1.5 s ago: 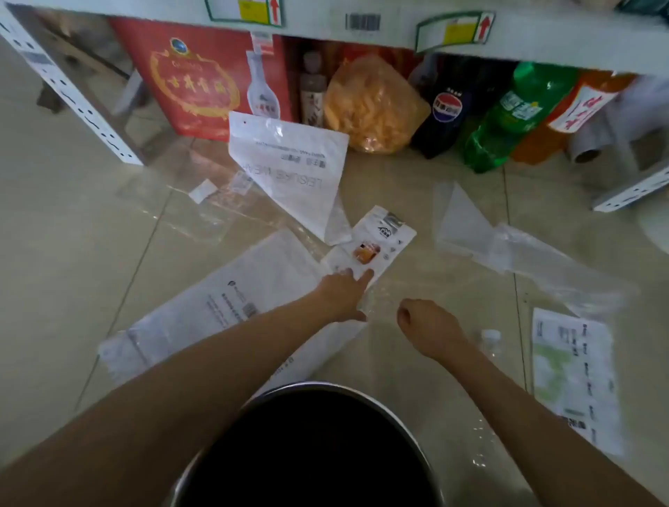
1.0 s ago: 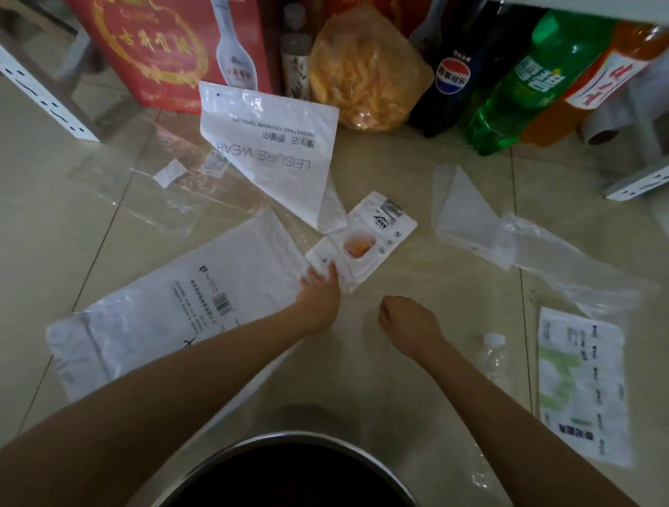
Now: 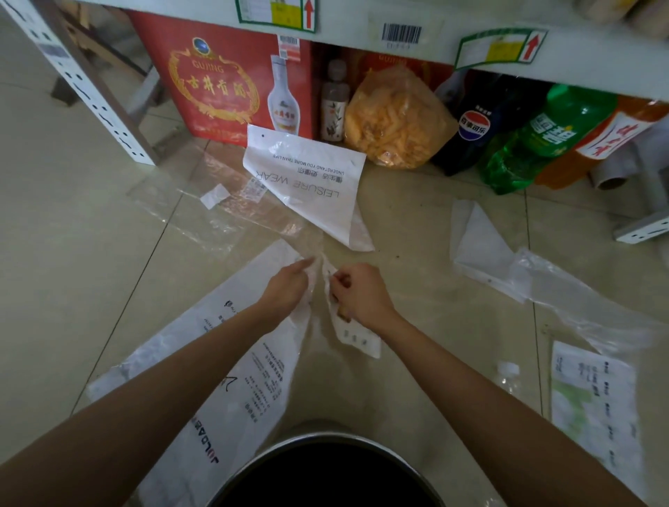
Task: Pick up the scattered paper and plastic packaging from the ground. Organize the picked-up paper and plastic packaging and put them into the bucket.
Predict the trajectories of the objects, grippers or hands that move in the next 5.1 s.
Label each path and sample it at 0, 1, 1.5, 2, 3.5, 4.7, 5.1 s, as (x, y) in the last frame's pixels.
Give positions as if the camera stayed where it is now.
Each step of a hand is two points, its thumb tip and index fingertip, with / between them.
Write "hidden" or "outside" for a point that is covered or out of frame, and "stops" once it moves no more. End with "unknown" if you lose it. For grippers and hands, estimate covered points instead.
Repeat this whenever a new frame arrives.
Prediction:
large white printed plastic bag: (225, 376) (190, 368) (216, 390) (83, 430) (71, 410) (98, 398) (109, 412)
small white packet with orange picture: (350, 319) (256, 287) (265, 290) hidden hidden hidden hidden
white Leisure Wear bag: (310, 183) (313, 192) (289, 222) (136, 193) (101, 202) (146, 241) (148, 190)
clear plastic bag with printed label: (249, 191) (249, 191) (249, 191) (249, 191) (249, 191) (243, 321) (142, 225)
left hand: (307, 270)/(318, 260) (225, 246)/(235, 246) (241, 240)/(261, 234) (1, 218)/(48, 172) (33, 235)/(59, 219) (77, 246)/(101, 229) (91, 230)/(114, 203)
right hand: (336, 277)/(340, 295) (354, 256)/(348, 255) (264, 266)/(274, 268) (43, 271)/(83, 288) (32, 257)/(37, 260) (261, 271)/(274, 259) (139, 241)/(148, 232)

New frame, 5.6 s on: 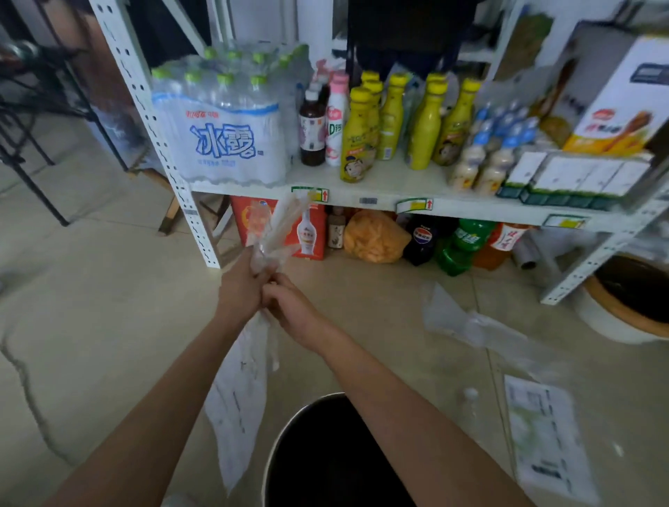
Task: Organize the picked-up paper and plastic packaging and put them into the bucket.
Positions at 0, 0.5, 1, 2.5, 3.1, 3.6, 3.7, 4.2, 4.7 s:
large white printed plastic bag: (238, 397) (331, 368) (423, 351) (370, 360) (329, 347) (339, 361) (341, 357) (364, 364) (388, 361)
white Leisure Wear bag: (280, 230) (401, 230) (516, 316) hidden hidden hidden hidden hidden hidden
clear plastic bag with printed label: (272, 251) (388, 257) hidden hidden hidden hidden hidden hidden hidden
white and green printed packet: (549, 437) (549, 437) (531, 432) (368, 254) (366, 307) (364, 308) (379, 292) (388, 261) (413, 279)
frosted translucent plastic bag: (452, 314) (452, 314) (452, 314) (452, 314) (450, 316) (411, 311) (390, 328) (400, 316) (425, 319)
left hand: (276, 263)/(267, 253) (365, 260)/(374, 231) (490, 326)/(497, 318) (390, 280)/(386, 268) (358, 305)/(367, 285) (363, 302)/(369, 286) (371, 298)/(375, 288) (384, 285)/(373, 272) (417, 294)/(409, 284)
right hand: (267, 301)/(260, 288) (419, 306)/(414, 305) (541, 459)/(545, 452) (411, 272)/(382, 283) (427, 336)/(443, 321) (401, 308)/(403, 314) (379, 305)/(383, 309) (402, 305)/(387, 297) (484, 347)/(494, 330)

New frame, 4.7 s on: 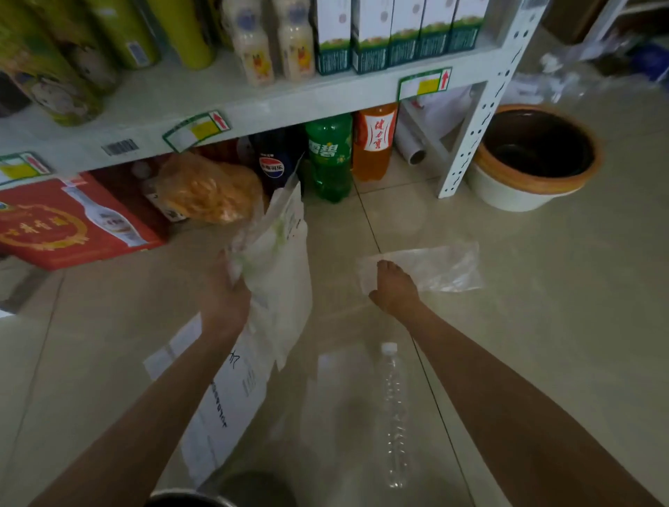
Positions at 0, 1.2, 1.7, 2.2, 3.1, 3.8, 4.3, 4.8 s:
large white printed plastic bag: (222, 392) (192, 431) (126, 456) (166, 420) outside hidden outside outside
white and green printed packet: (280, 230) (222, 182) (95, 141) (298, 288) hidden hidden outside outside
frosted translucent plastic bag: (282, 293) (207, 276) (8, 365) (275, 383) (192, 345) hidden outside hidden
long clear plastic bag: (423, 269) (300, 288) (242, 310) (335, 385) (370, 334) hidden hidden hidden
empty clear plastic bottle: (394, 415) (394, 415) (394, 415) (389, 406) (304, 251) hidden outside outside
left hand: (240, 272)/(232, 258) (180, 236)/(161, 213) outside (232, 358)/(236, 310) (130, 284)/(142, 227) unknown
right hand: (373, 290)/(382, 263) (185, 301)/(176, 260) (278, 330)/(269, 298) (373, 455)/(411, 408) (277, 351)/(337, 247) unknown

